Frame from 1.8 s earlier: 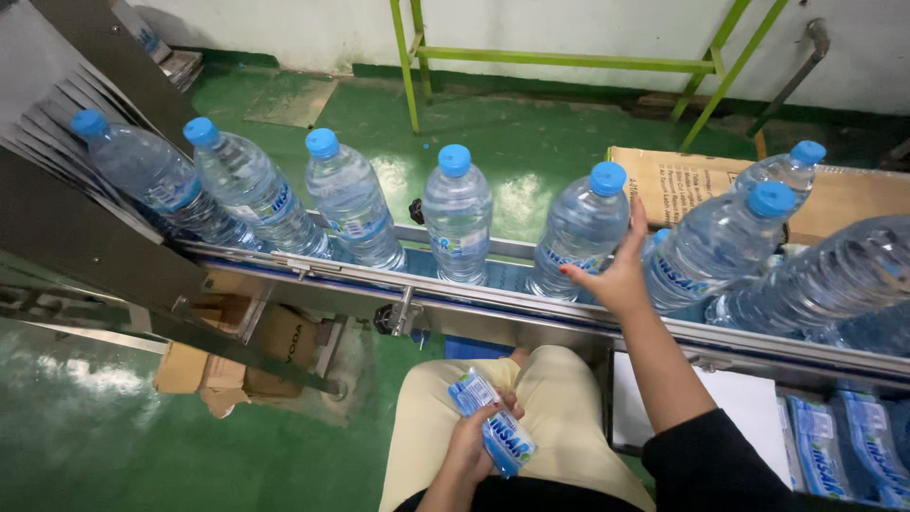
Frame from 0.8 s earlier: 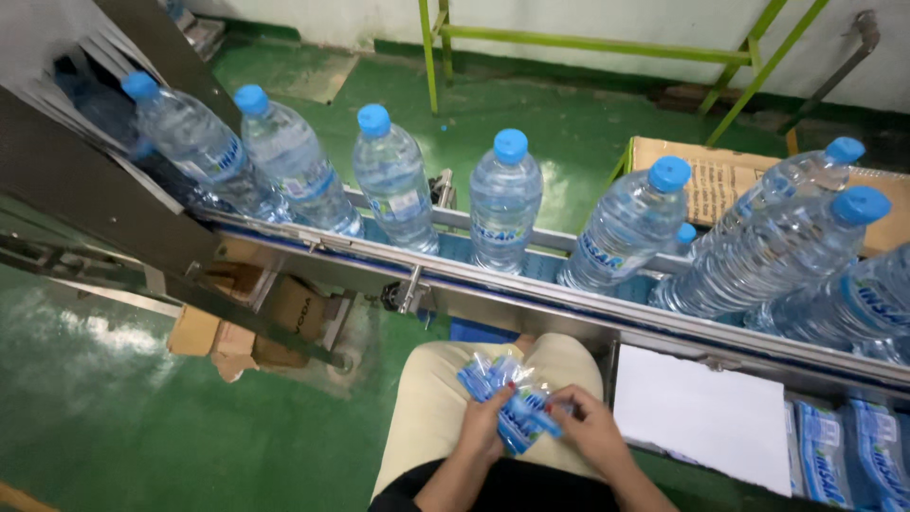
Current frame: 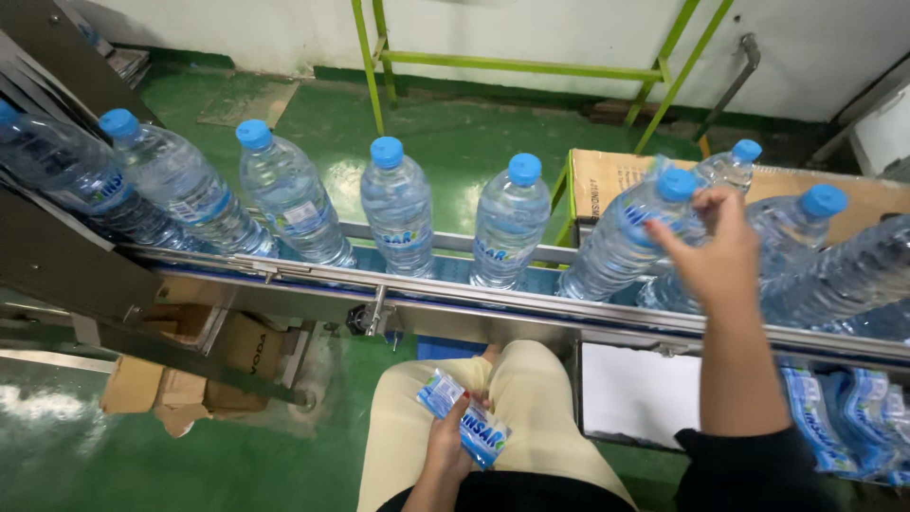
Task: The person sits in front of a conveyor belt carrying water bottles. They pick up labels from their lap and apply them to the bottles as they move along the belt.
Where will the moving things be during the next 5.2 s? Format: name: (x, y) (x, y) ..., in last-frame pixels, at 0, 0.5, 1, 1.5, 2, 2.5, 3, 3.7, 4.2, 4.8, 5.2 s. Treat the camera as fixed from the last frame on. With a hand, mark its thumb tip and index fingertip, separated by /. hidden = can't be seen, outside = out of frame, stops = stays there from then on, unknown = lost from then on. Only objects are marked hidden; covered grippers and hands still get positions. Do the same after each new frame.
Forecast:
stack of blue bottle labels: (464, 418) (467, 420) (467, 419) (480, 428) (466, 420) (467, 421) (471, 424) (468, 421) (470, 422) (479, 422) (462, 419)
blue sleeve label: (640, 220) (624, 239) (337, 192) stops
blue sleeve label: hidden hidden hidden (531, 425) (884, 217) (672, 235) (652, 236) (572, 251) (536, 244) (305, 191) (305, 191)
blue sleeve label: hidden hidden hidden hidden hidden hidden hidden hidden hidden (510, 423) (651, 315)
left hand: (467, 397)/(473, 394) (474, 401)/(474, 397) (478, 405)/(480, 396) (496, 414)/(489, 408) (472, 399)/(472, 393) (475, 400)/(475, 397) (477, 405)/(479, 396) (473, 403)/(475, 397) (475, 404)/(480, 399) (493, 405)/(488, 406) (465, 396)/(470, 389)
right hand: (650, 225)/(695, 209) (568, 255)/(654, 190) (547, 272)/(629, 215) (521, 429)/(519, 429) (833, 243)/(806, 257) (625, 243)/(739, 191) (579, 247)/(687, 196) (522, 261)/(601, 191) (492, 259)/(564, 191) (510, 426)/(515, 429) (670, 345)/(664, 339)

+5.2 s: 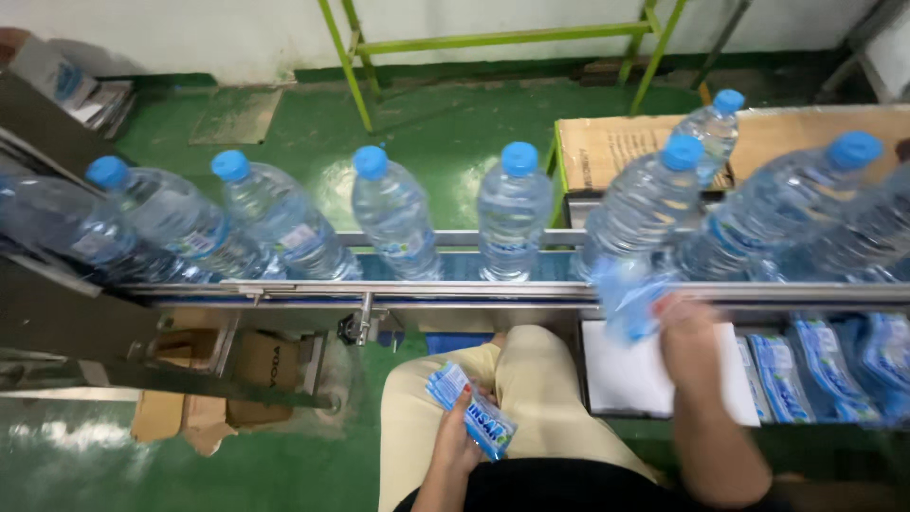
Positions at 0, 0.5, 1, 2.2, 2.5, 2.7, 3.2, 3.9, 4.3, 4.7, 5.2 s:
stack of blue bottle labels: (471, 411) (477, 408) (473, 409) (485, 410) (481, 407) (476, 406) (471, 408) (482, 409) (504, 427) (485, 415) (488, 431)
blue sleeve label: (628, 296) (497, 251) (547, 221) (39, 255) stops
blue sleeve label: hidden hidden hidden (517, 379) (708, 252) (813, 153) (608, 211) (509, 224) stops
blue sleeve label: hidden hidden hidden hidden hidden hidden hidden hidden (530, 414) (599, 353) (497, 403)
left hand: (470, 388)/(476, 380) (474, 386)/(483, 382) (472, 388)/(488, 389) (487, 389)/(489, 386) (483, 388)/(485, 381) (479, 385)/(481, 380) (475, 386)/(475, 381) (490, 390)/(494, 388) (512, 403)/(510, 400) (480, 394)/(490, 390) (498, 410)/(491, 397)
right hand: (667, 315)/(660, 310) (594, 202)/(653, 138) (525, 225)/(616, 149) (546, 377)/(540, 379) (755, 255)/(744, 258) (769, 167)/(775, 161) (573, 217)/(651, 149) (523, 365)/(540, 328) (544, 406)/(544, 405) (629, 345)/(634, 353) (513, 395)/(520, 374)

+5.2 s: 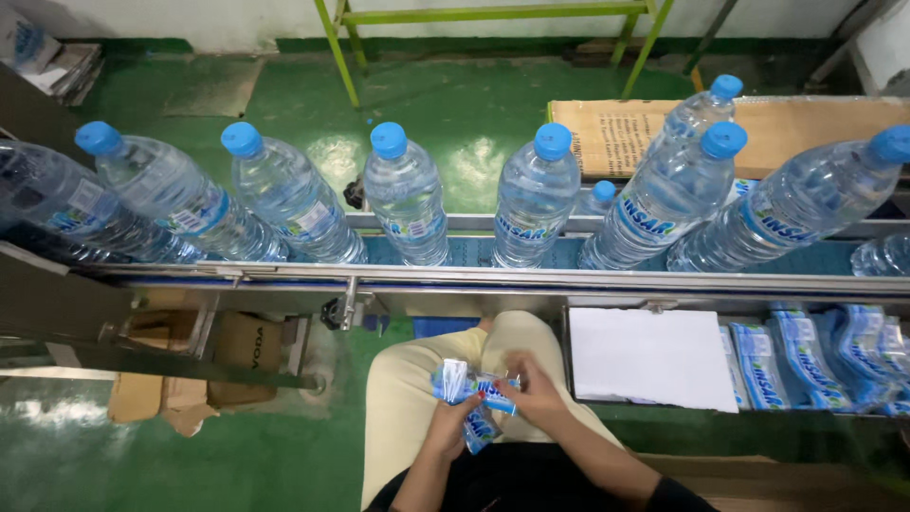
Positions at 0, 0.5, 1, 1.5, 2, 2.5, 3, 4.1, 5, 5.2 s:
stack of blue bottle labels: (471, 415) (461, 409) (467, 408) (468, 403) (473, 404) (467, 414) (456, 416) (460, 412) (446, 411) (446, 410)
blue sleeve label: (481, 388) (462, 378) (467, 377) (468, 374) (475, 376) (475, 380) (469, 371) (466, 376) (747, 122) (593, 133)
left hand: (482, 395)/(475, 382) (465, 384)/(461, 376) (471, 382)/(464, 372) (469, 374)/(470, 371) (478, 376)/(483, 367) (474, 382)/(471, 382) (462, 387)/(459, 388) (463, 385)/(462, 386) (450, 391)/(450, 387) (452, 388)/(450, 388)
right hand: (496, 381)/(504, 360) (589, 216)/(697, 179) (596, 301)/(658, 268) (475, 374)/(473, 353) (480, 371)/(476, 350) (478, 370)/(476, 345) (474, 366)/(470, 342) (469, 379)/(470, 374) (732, 163)/(724, 188) (600, 153)/(627, 146)

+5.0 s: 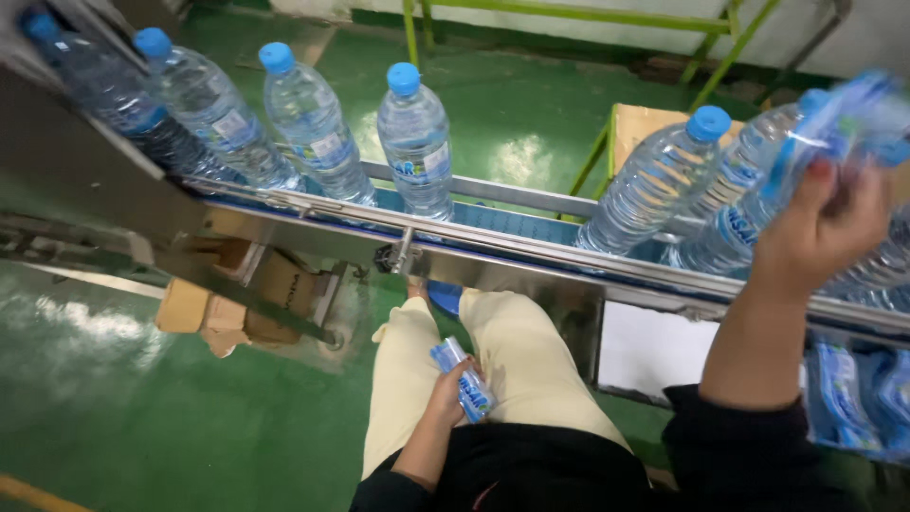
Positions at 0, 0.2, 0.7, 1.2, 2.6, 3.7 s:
blue sleeve label: (832, 131) (672, 122) (587, 179) (540, 195) (137, 101) (137, 101)
blue sleeve label: hidden hidden hidden hidden (610, 266) (580, 161)
left hand: (470, 362)/(471, 359) (473, 358)/(471, 358) (468, 362)/(467, 359) (486, 373)/(486, 362) (476, 353)/(479, 354) (480, 353)/(481, 350)
right hand: (808, 171)/(793, 196) (674, 142)/(704, 137) (576, 180)/(652, 113) (530, 197)/(604, 125) (640, 282)/(639, 287) (567, 180)/(640, 92)

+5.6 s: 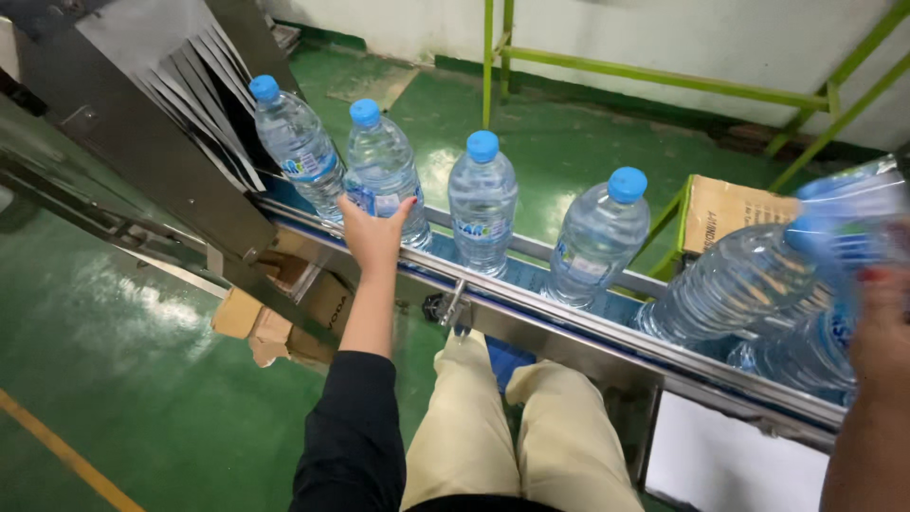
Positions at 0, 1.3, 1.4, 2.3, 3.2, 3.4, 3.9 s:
stack of blue bottle labels: (367, 199) (288, 168) (286, 170) (467, 377) (524, 404) (520, 407) (517, 409)
blue sleeve label: hidden (576, 193) (565, 193) (537, 226) stops
blue sleeve label: hidden hidden hidden hidden (732, 208) (688, 245) (618, 255)
left hand: (412, 196)/(343, 189) (334, 156)/(273, 166) (330, 158)/(266, 167) (482, 358)/(480, 354) (531, 386)/(532, 379) (528, 388)/(527, 381) (527, 391)/(525, 383)

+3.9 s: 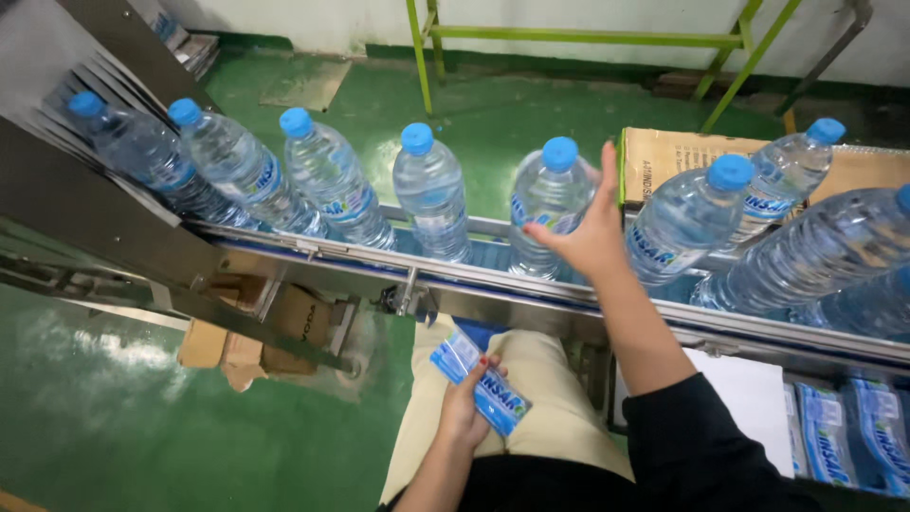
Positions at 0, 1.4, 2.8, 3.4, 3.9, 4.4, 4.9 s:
blue sleeve label: (543, 220) (164, 222) stops
blue sleeve label: hidden (749, 150) (518, 227) stops
left hand: (485, 363)/(484, 357) (487, 367)/(483, 366) (488, 377)/(489, 374) (496, 371)/(497, 369) stops
right hand: (528, 229)/(609, 148) (761, 199)/(783, 207) (494, 397)/(495, 373) (503, 391)/(503, 383) stops

